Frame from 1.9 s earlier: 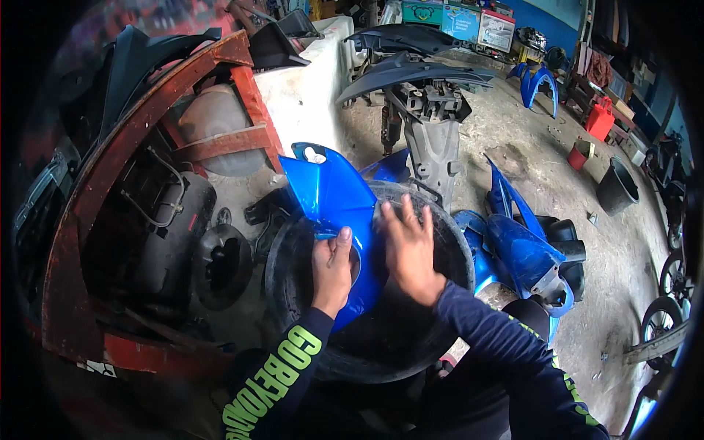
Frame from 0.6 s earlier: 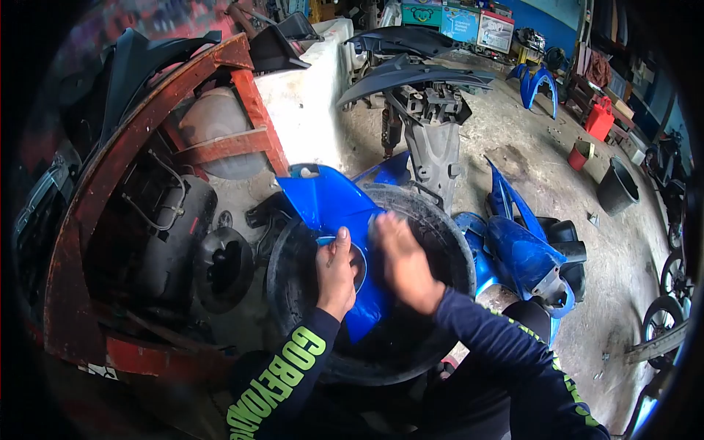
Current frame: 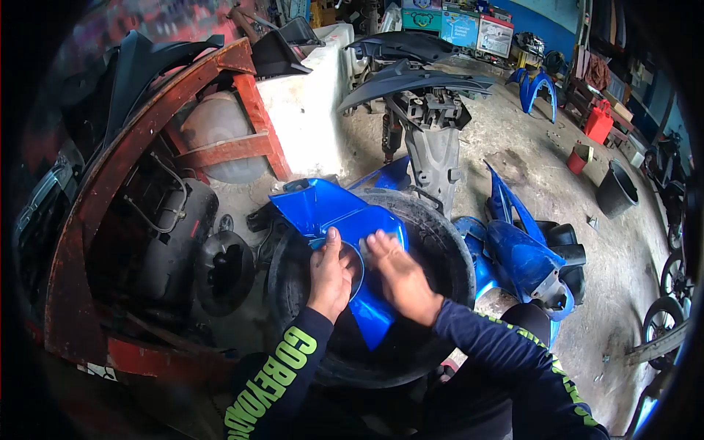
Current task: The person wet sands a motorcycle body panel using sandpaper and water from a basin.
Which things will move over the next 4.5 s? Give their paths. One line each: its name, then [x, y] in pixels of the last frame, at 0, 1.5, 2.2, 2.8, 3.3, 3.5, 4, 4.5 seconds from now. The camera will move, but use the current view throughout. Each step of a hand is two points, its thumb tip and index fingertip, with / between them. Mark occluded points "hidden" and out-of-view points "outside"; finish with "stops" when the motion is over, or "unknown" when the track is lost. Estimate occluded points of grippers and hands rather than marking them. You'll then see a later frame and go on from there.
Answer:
blue motorcycle body panel with round cutout: [357, 229] [356, 227] [348, 220] [343, 218] stops
small piece of grey sandpaper: [368, 247] [385, 225] [383, 237] [394, 231] [404, 226] [392, 219] [381, 227] [384, 218]
left hand: [331, 225]/[342, 228] [336, 228]/[342, 232] [317, 224]/[324, 224] [303, 219]/[316, 217] [308, 221]/[318, 220] [319, 225]/[326, 224] [322, 227]/[329, 226] [324, 227]/[333, 232]
right hand: [388, 259]/[376, 229] [403, 238]/[395, 208] [399, 251]/[391, 238] [399, 254]/[388, 209] [413, 235]/[405, 211] [398, 247]/[382, 221] [389, 253]/[371, 231] [392, 241]/[382, 216]

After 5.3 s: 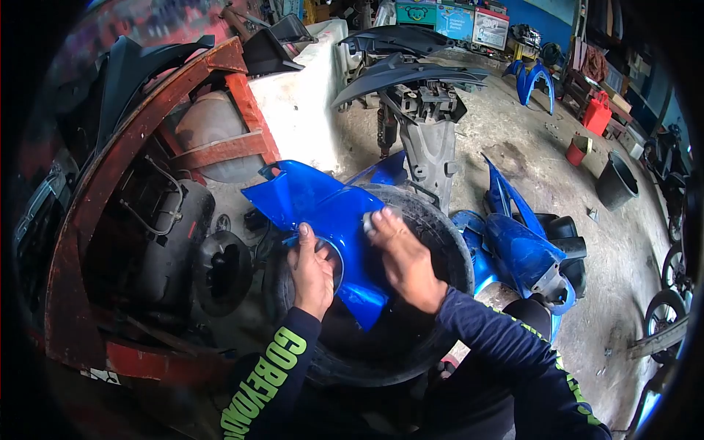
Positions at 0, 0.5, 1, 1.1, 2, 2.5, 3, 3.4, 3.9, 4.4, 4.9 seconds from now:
blue motorcycle body panel with round cutout: [341, 222] [346, 227] [359, 241] [361, 269] [374, 267] [359, 268] [363, 248] [368, 261] [375, 258] [371, 259] [363, 258]
small piece of grey sandpaper: [372, 222] [381, 222] [379, 230] [383, 230] [396, 230] hidden hidden hidden hidden hidden [381, 226]
left hand: [300, 222]/[315, 221] [303, 220]/[320, 219] [326, 218]/[342, 220] [344, 230]/[355, 222] [369, 250]/[368, 226] [346, 238]/[358, 220] [349, 238]/[359, 220] [355, 244]/[361, 225] [361, 249]/[365, 226] [354, 241]/[359, 226] [349, 237]/[359, 221]
right hand: [389, 249]/[374, 227] [395, 243]/[383, 219] [381, 259]/[368, 236] [378, 262]/[368, 236] [389, 256]/[384, 234] [381, 260]/[373, 248] [376, 266]/[369, 254] [379, 253]/[374, 244] [386, 249]/[381, 242] [381, 252]/[378, 244] [377, 262]/[371, 249]

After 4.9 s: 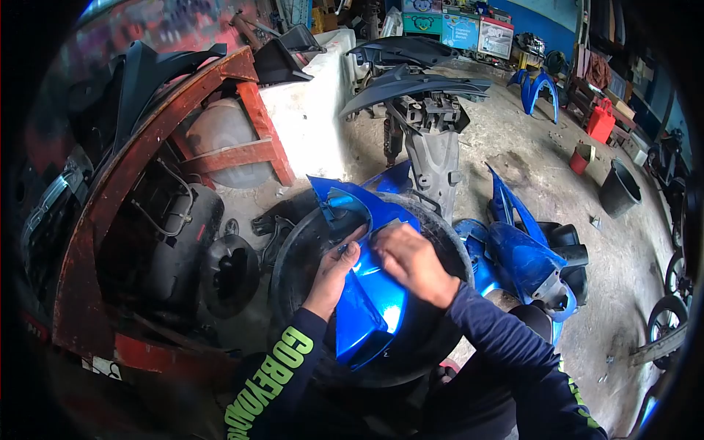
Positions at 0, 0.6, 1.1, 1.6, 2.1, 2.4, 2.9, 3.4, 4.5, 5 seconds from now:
blue motorcycle body panel with round cutout: [367, 261] [372, 239] [369, 237] [363, 235] [360, 250] [365, 235] [366, 237] [366, 234] [362, 232] [356, 251]
small piece of grey sandpaper: [385, 231] [373, 251] [382, 241] [381, 241] [382, 233] [381, 245] [381, 245] [383, 243] [375, 244] [377, 235]
left hand: [355, 240]/[364, 227] [355, 238]/[364, 224] [358, 244]/[360, 225] [351, 239]/[350, 220] [356, 242]/[353, 224] [356, 242]/[353, 224] [358, 243]/[355, 225] [358, 245]/[356, 226] [353, 237]/[352, 220] [352, 236]/[351, 219]
right hand: [380, 265]/[375, 253] [374, 277]/[371, 271] [381, 267]/[374, 255] [379, 272]/[368, 258] [384, 253]/[376, 240] [381, 257]/[373, 244] [381, 264]/[373, 251] stops

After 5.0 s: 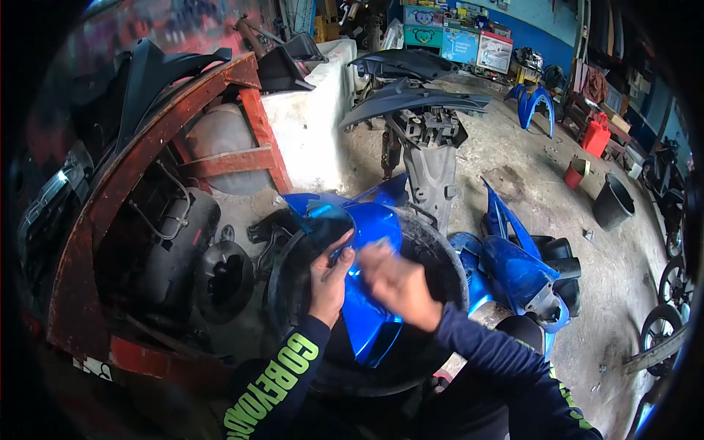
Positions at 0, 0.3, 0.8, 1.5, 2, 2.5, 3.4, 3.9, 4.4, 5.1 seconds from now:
blue motorcycle body panel with round cutout: [355, 262] [363, 246] [362, 273] [358, 262] [357, 262] [362, 261] stops
small piece of grey sandpaper: [376, 247] [375, 257] [383, 247] [385, 226] [383, 221] [388, 211] [389, 247] [391, 239] [378, 246] [378, 238]
left hand: [352, 247]/[351, 231] [355, 250]/[354, 233] [357, 256]/[356, 237] [331, 245]/[336, 227] [321, 244]/[335, 230] [338, 253]/[342, 233] [348, 255]/[350, 236] stops
right hand: [377, 270]/[370, 261] [379, 273]/[371, 264] [384, 265]/[377, 257] [391, 251]/[382, 241] [392, 246]/[382, 236] [396, 231]/[389, 220] [391, 254]/[387, 238] [393, 248]/[390, 234] [380, 266]/[375, 254] [380, 269]/[379, 261]

